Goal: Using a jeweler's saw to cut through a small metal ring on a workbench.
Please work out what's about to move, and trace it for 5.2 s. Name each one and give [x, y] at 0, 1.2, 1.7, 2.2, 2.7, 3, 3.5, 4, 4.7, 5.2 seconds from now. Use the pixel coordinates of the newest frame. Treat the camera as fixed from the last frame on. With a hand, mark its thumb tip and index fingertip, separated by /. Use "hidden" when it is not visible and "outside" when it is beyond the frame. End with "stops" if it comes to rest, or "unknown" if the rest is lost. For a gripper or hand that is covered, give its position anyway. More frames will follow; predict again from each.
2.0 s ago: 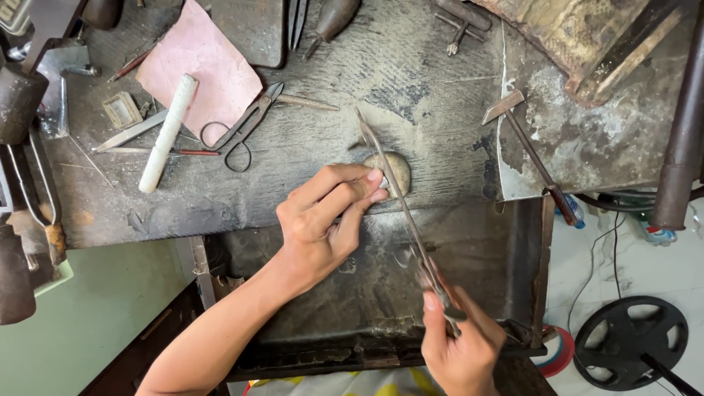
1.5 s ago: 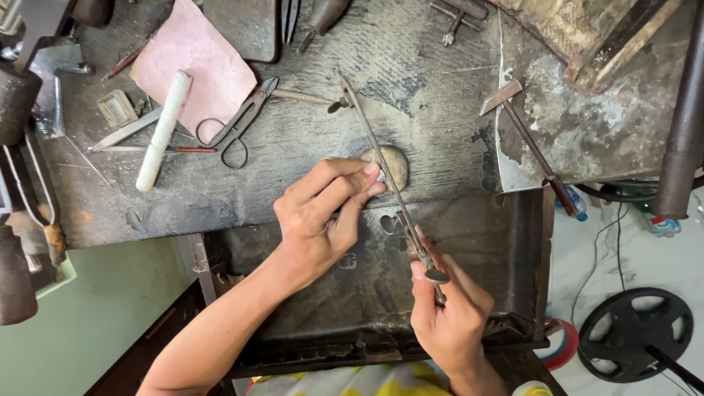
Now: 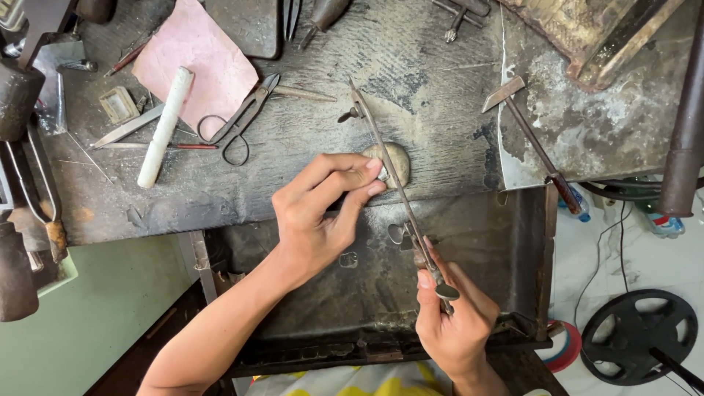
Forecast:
jeweler's saw: [403, 198] [407, 204] [419, 218] [470, 197] [418, 198] [417, 191] [416, 190] [417, 202] [419, 198] [424, 214]
small silver ring: [383, 174] [382, 172] [382, 172] [364, 168] [384, 173] stops
left hand: [376, 177]/[377, 172] [378, 176]/[376, 175] [378, 177]/[374, 179] [360, 171]/[367, 160] [384, 182]/[379, 169] [378, 180]/[380, 171] stops
right hand: [423, 275]/[426, 247] [423, 279]/[420, 259] [437, 293]/[434, 269] [453, 281]/[454, 253] [433, 278]/[433, 253] [422, 272]/[423, 243] [418, 270]/[419, 242] [425, 283]/[425, 257] [424, 278]/[424, 251] [435, 293]/[432, 271]

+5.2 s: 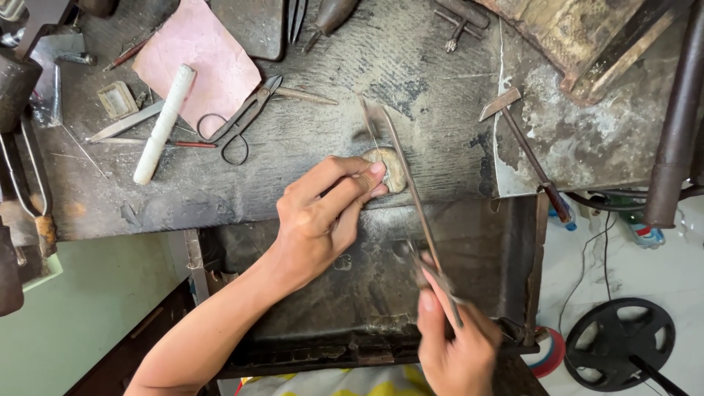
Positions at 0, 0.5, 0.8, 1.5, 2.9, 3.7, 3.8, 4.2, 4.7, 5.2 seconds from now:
jeweler's saw: [420, 218] [419, 197] [422, 206] [419, 196] [417, 206] [428, 221] [419, 198] [416, 193] [429, 219] [432, 218]
right hand: [430, 297]/[427, 274] [422, 280]/[418, 254] [423, 288]/[420, 261] [420, 277]/[417, 249] [424, 287]/[421, 261] [438, 291]/[433, 269] [427, 269]/[423, 246] [425, 270]/[420, 249] [441, 290]/[435, 269] [439, 290]/[434, 268]

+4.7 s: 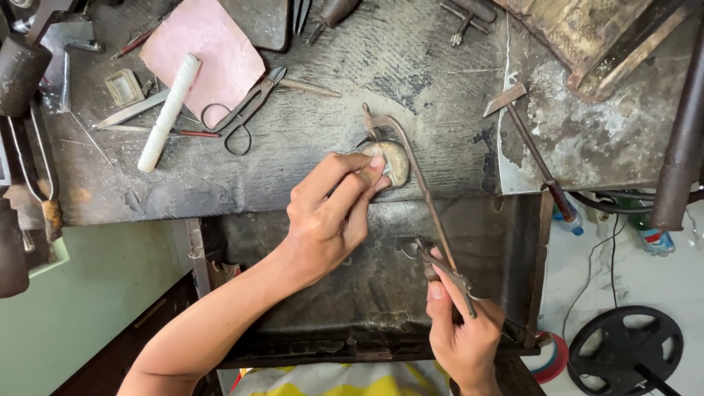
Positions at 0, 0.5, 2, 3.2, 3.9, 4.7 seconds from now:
jeweler's saw: [431, 216] [434, 215] [427, 195] [419, 196] [421, 194] [432, 208]
right hand: [440, 288]/[435, 266] [438, 288]/[435, 265] [427, 272]/[424, 250] [426, 268]/[421, 247] [426, 266]/[422, 242] [437, 277]/[433, 256]

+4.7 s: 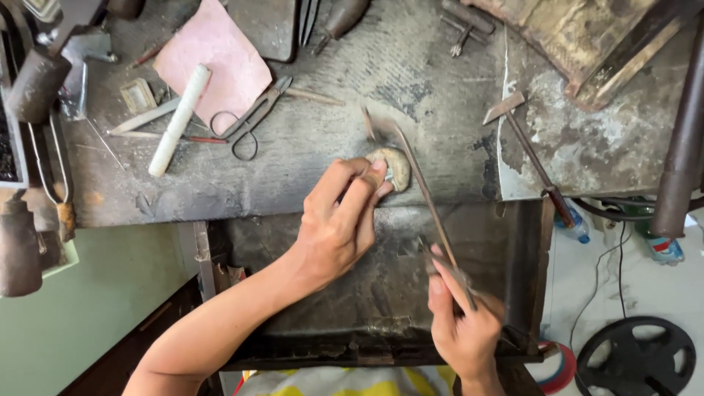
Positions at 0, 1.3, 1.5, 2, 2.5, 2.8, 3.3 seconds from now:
jeweler's saw: [432, 213] [423, 205] [425, 214] [422, 203] [427, 213] [480, 205] [490, 208]
small silver ring: [388, 174] [388, 175] [388, 174] [387, 174] [386, 174] [386, 172] [375, 185]
left hand: [380, 181]/[381, 176] [378, 182]/[379, 177] [379, 181]/[378, 178] [381, 180]/[377, 182] [380, 183]/[377, 178] [380, 180]/[372, 178] [371, 198]/[361, 156]
right hand: [437, 282]/[434, 261] [428, 278]/[427, 253] [425, 283]/[424, 258] [419, 272]/[419, 243] [431, 281]/[432, 258] [458, 282]/[461, 257] [456, 290]/[459, 261]

